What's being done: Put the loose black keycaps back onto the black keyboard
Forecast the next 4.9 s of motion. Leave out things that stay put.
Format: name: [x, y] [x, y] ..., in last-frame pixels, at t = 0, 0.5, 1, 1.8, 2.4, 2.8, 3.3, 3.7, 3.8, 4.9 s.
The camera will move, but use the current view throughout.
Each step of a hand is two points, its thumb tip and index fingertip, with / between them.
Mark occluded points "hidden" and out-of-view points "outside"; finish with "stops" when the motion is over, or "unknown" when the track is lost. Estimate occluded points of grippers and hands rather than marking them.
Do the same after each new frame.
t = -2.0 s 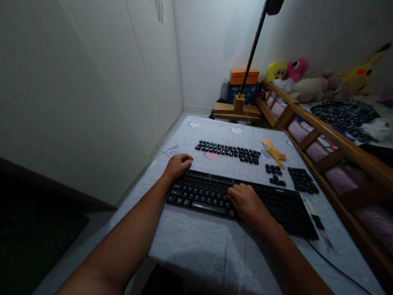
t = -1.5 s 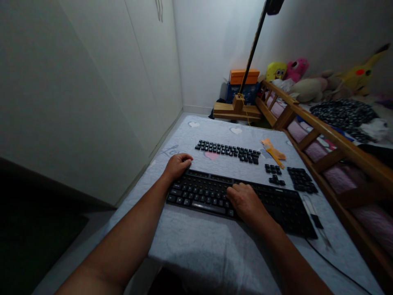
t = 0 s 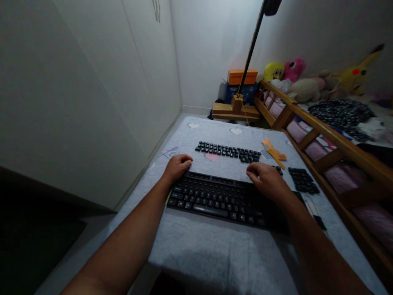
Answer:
small black keycap: [242, 160] [242, 160] [242, 160] [240, 184] [239, 197] [239, 197] [239, 198] stops
right hand: [249, 173]/[247, 174] [248, 163]/[246, 161] [246, 161]/[244, 158] [243, 187]/[241, 184] [241, 201]/[238, 198] stops

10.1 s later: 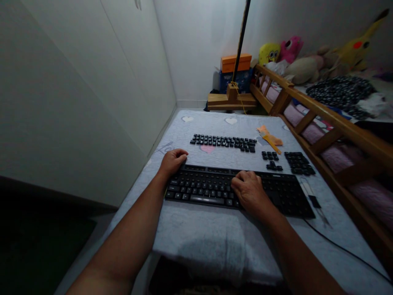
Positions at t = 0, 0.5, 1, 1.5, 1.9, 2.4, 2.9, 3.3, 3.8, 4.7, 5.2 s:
small black keycap: [243, 149] [243, 149] [243, 149] [243, 149] [243, 149] [243, 149] [243, 149] [242, 149] [242, 155] [239, 188] [240, 186]
right hand: [232, 186]/[232, 190] [232, 186]/[233, 190] [232, 186]/[232, 189] [234, 186]/[233, 188] [242, 184]/[237, 185] [250, 164]/[248, 164] [244, 149]/[243, 147] [244, 150]/[243, 148] [242, 161]/[244, 158] [242, 191]/[240, 192] [242, 186]/[239, 189]

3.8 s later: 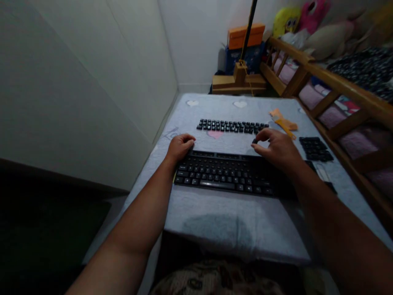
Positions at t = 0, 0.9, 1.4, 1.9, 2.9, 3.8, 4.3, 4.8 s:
small black keycap: [254, 142] [250, 177] [250, 175] hidden hidden hidden hidden hidden
right hand: [252, 149]/[254, 146] [251, 179]/[249, 180] [251, 175]/[248, 178] [251, 175]/[248, 179] [250, 176]/[247, 178] [248, 176]/[247, 179] [248, 176]/[248, 178] [259, 172]/[254, 171]

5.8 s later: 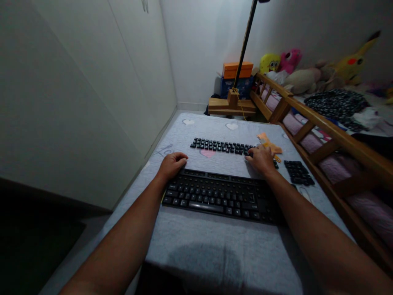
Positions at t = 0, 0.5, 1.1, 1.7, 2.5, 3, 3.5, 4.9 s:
small black keycap: [247, 154] [248, 155] [248, 197] [247, 197] [246, 197] [246, 195] hidden hidden
right hand: [247, 156]/[249, 154] [247, 157]/[249, 156] [248, 198]/[250, 198] [247, 199]/[246, 198] [246, 199]/[246, 198] [246, 196]/[245, 198] stops

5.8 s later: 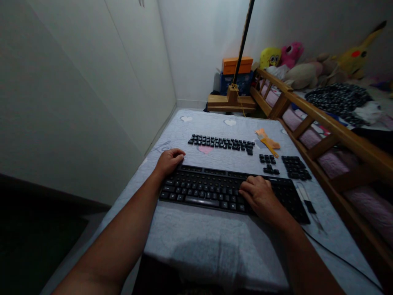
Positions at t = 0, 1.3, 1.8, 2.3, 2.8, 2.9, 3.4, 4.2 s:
large black Enter keycap: [250, 152] [250, 152] [250, 152] [250, 152] [250, 152] [250, 152] [248, 151] [253, 170]
right hand: [241, 190]/[241, 194] [243, 189]/[244, 189] [243, 187]/[244, 188] [257, 163]/[256, 166] [251, 150]/[254, 152] [250, 150]/[253, 151] [249, 151]/[253, 149] [254, 174]/[249, 167]

